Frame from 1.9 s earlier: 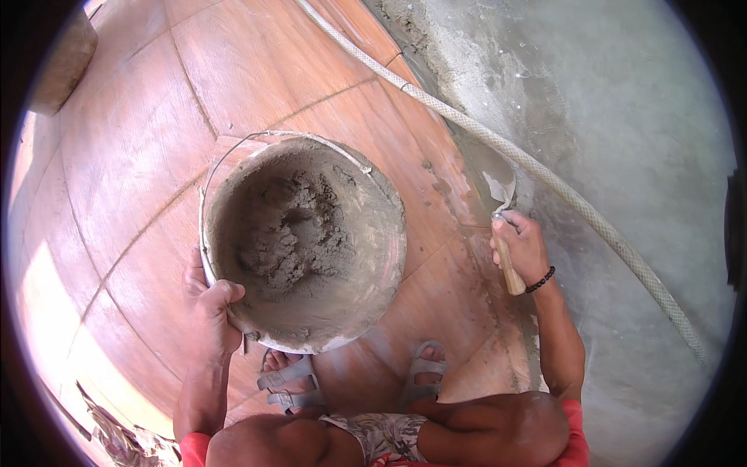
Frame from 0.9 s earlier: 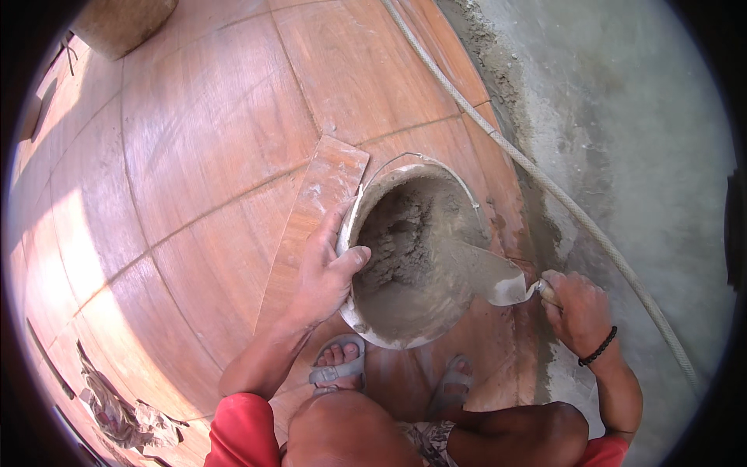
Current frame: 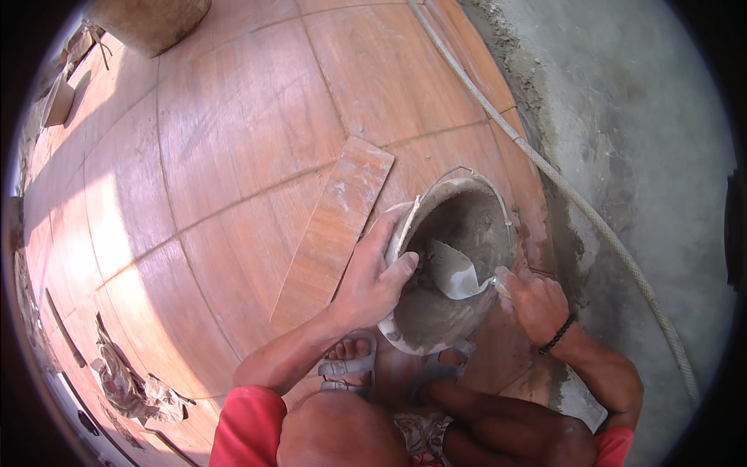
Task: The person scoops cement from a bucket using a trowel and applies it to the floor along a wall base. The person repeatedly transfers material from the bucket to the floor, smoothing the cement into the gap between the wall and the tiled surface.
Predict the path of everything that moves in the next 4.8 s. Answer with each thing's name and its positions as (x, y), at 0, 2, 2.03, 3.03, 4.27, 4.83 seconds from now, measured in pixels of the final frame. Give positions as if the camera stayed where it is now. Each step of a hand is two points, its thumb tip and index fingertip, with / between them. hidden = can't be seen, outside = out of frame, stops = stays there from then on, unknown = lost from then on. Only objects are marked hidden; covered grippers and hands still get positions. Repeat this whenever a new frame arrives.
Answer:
trowel with wooden handle: (465, 278) (531, 281) (538, 281) (549, 235) (575, 263) (563, 246)
long terracotta tile strip: (331, 233) (180, 192) (178, 192) (218, 188) stops
white braided hose: (549, 170) (549, 170) (549, 170) (549, 170) (562, 186) (561, 178)
left hand: (417, 259)/(412, 211) (196, 218)/(172, 201) (194, 219)/(169, 203) (470, 228)/(459, 151) (535, 160)/(540, 159) (563, 171)/(550, 151)
right hand: (508, 301)/(505, 274) (517, 322)/(519, 314) (519, 320)/(521, 313) (541, 257)/(534, 249) (569, 288)/(562, 280) (558, 269)/(553, 263)

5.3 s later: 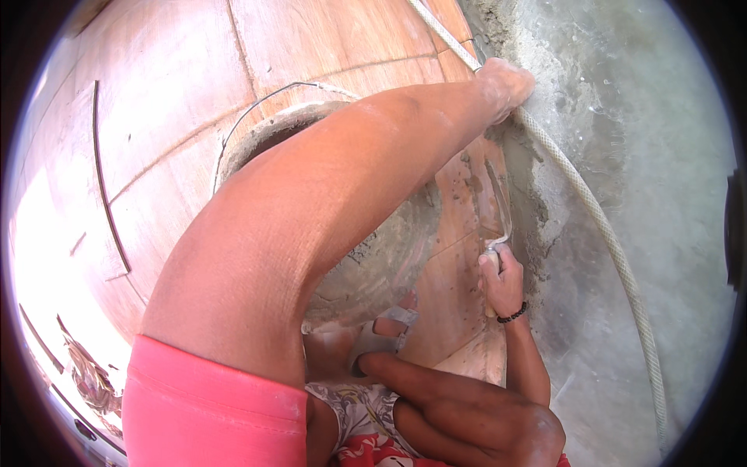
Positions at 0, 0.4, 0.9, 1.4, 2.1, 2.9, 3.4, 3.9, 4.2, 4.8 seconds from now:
small cement bucket with wire handle: (364, 243) (364, 243) (364, 243) (364, 243) (364, 243) (364, 243) (364, 243) (364, 243) (364, 243) (340, 221)
trowel with wooden handle: (500, 224) (513, 173) (548, 210) (520, 208) (528, 224) (537, 255) (490, 234) (508, 222) (513, 186) (430, 218)
white braided hose: (528, 121) (532, 119) (533, 100) (535, 107) (519, 109) (461, 115) stops
left hand: (527, 99)/(511, 90) (511, 83)/(511, 83) (508, 65)/(510, 73) (519, 75)/(517, 80) (519, 62)/(507, 65) (394, 28)/(394, 20) (334, 21)/(346, 10) (287, 27)/(296, 17) (271, 57)/(274, 49) (232, 201)/(234, 184)
right hand: (487, 258)/(488, 249) (498, 195)/(492, 197) (528, 242)/(525, 229) (513, 236)/(505, 227) (524, 253)/(515, 248) (525, 289)/(519, 282) (477, 259)/(481, 252) (491, 254)/(489, 246) (498, 216)/(492, 211) (422, 264)/(416, 252)

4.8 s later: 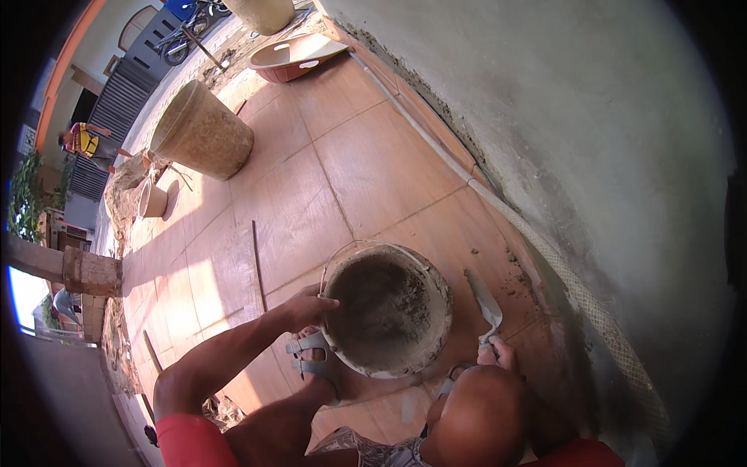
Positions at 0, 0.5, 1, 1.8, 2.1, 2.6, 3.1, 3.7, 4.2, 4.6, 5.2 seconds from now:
small cement bucket with wire handle: (385, 311) (352, 246) (328, 189) (329, 192) (338, 199) (339, 202) (341, 206) (343, 207) (331, 208) stops
trowel with wooden handle: (488, 313) (514, 292) (494, 284) (387, 218) (381, 206) (362, 237) (346, 232) (335, 248) (388, 260) (465, 307) (512, 278)
white braided hose: (514, 218) (514, 218) (514, 218) (514, 218) (514, 218) (514, 218) (514, 218) (514, 218) (514, 218) (512, 230) (458, 280)
left hand: (336, 302)/(340, 295) (320, 227)/(329, 219) (306, 166)/(320, 164) (314, 164)/(333, 160) (327, 167)/(344, 162) (329, 168)/(343, 165) (323, 172)/(338, 166) (321, 170)/(334, 166) (282, 133)/(293, 127) (437, 185)/(447, 179) (416, 211)/(419, 215)
right hand: (481, 350)/(480, 342) (495, 332)/(496, 324) (482, 337)/(500, 325) (415, 212)/(415, 197) (408, 199)/(408, 186) (390, 235)/(394, 226) (377, 236)/(378, 221) (367, 256)/(367, 244) (389, 286)/(402, 269) (437, 334)/(459, 331) (487, 313)/(500, 308)

